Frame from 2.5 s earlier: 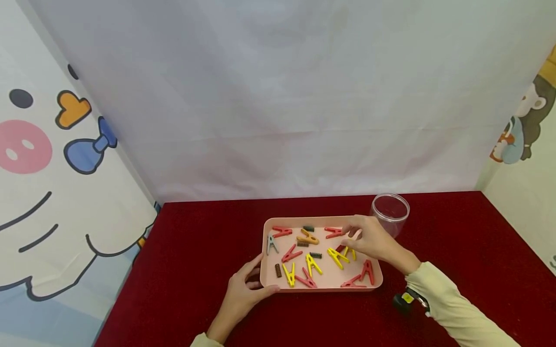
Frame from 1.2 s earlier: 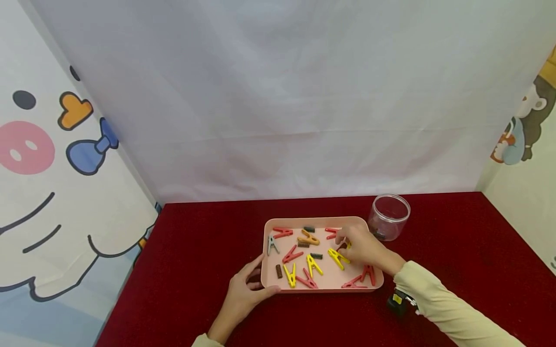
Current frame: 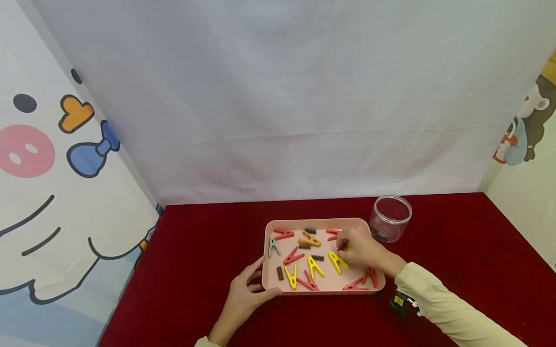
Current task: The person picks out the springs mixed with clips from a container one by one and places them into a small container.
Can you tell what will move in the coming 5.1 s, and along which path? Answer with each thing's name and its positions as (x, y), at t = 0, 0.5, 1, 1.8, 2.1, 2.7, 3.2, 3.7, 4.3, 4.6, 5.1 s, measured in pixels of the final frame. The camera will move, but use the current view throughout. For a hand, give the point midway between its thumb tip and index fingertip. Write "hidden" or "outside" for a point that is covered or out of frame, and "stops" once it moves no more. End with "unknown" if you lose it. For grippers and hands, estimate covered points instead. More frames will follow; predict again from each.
small brown spring: (343, 248) (346, 245) (349, 243) (353, 239) (356, 236) (363, 231) (367, 226) (374, 219) (383, 214) (389, 210) (393, 206)
right hand: (331, 247) (334, 244) (336, 241) (342, 237) (345, 236) (352, 228) (356, 224) (363, 218) (371, 213) (376, 209) (380, 205)

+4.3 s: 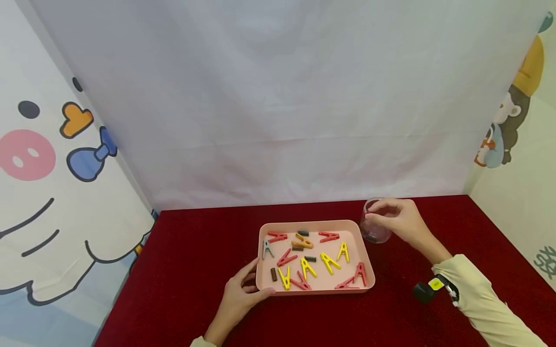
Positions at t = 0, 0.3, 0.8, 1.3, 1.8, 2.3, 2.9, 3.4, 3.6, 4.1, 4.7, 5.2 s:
small brown spring: (371, 213) (376, 210) (380, 206) (381, 207) hidden hidden hidden hidden hidden hidden hidden hidden
right hand: (359, 213) (364, 209) (368, 206) (370, 207) (368, 207) (361, 207) (350, 212) (341, 219) (338, 221) (329, 228) (319, 237) (314, 242)

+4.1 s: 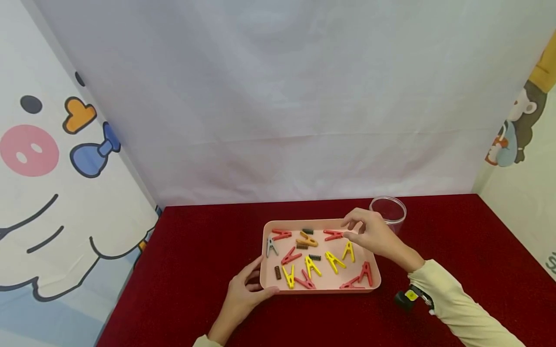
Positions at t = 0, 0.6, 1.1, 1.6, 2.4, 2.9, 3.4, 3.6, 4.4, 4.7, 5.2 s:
dark green coil spring: (314, 257) (314, 257) (314, 257) (314, 257) (314, 257) (314, 256) (317, 253) (319, 252) (324, 250) (327, 248) (330, 245)
right hand: (335, 227) (324, 236) (319, 241) (314, 244) (309, 251) (308, 254) (310, 252) (311, 251) (315, 247) (319, 247) (323, 242)

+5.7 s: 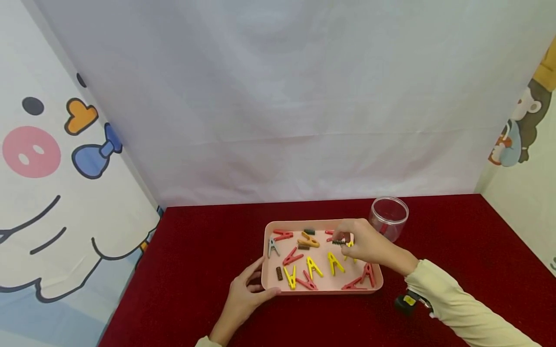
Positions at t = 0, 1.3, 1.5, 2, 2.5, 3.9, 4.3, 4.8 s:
dark green coil spring: (339, 242) (364, 223) (366, 221) (372, 216) (379, 211) hidden hidden hidden
right hand: (330, 240) (354, 222) (357, 220) (362, 215) (368, 209) (368, 208) (362, 208) (350, 211)

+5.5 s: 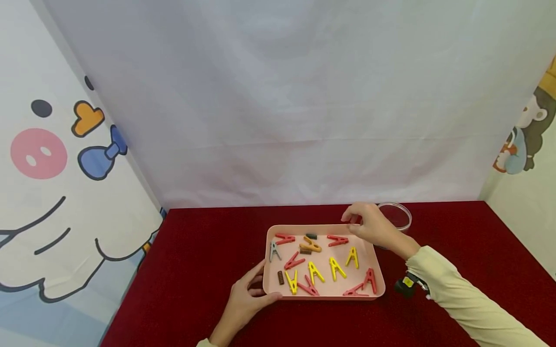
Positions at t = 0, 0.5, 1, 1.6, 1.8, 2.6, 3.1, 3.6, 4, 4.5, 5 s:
dark green coil spring: (311, 235) (311, 235) (311, 235) (311, 235) (311, 235) (312, 236) (316, 238) (316, 239) (320, 239) (325, 237) (331, 237)
right hand: (338, 221) (332, 225) (323, 229) (314, 233) (312, 232) (311, 235) (312, 238) (311, 238) (313, 239) (314, 237) (321, 237)

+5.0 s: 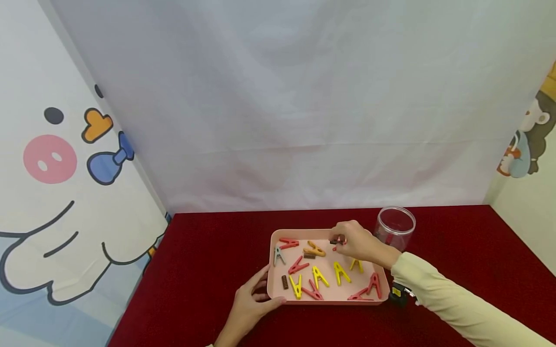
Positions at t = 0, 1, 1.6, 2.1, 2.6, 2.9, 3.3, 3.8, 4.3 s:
dark green coil spring: (335, 241) (348, 242) (357, 236) (367, 228) (379, 223) (385, 221) (391, 218) (397, 220) hidden
right hand: (325, 240) (339, 240) (347, 235) (357, 227) (369, 222) (374, 220) (381, 218) (387, 220) (388, 221)

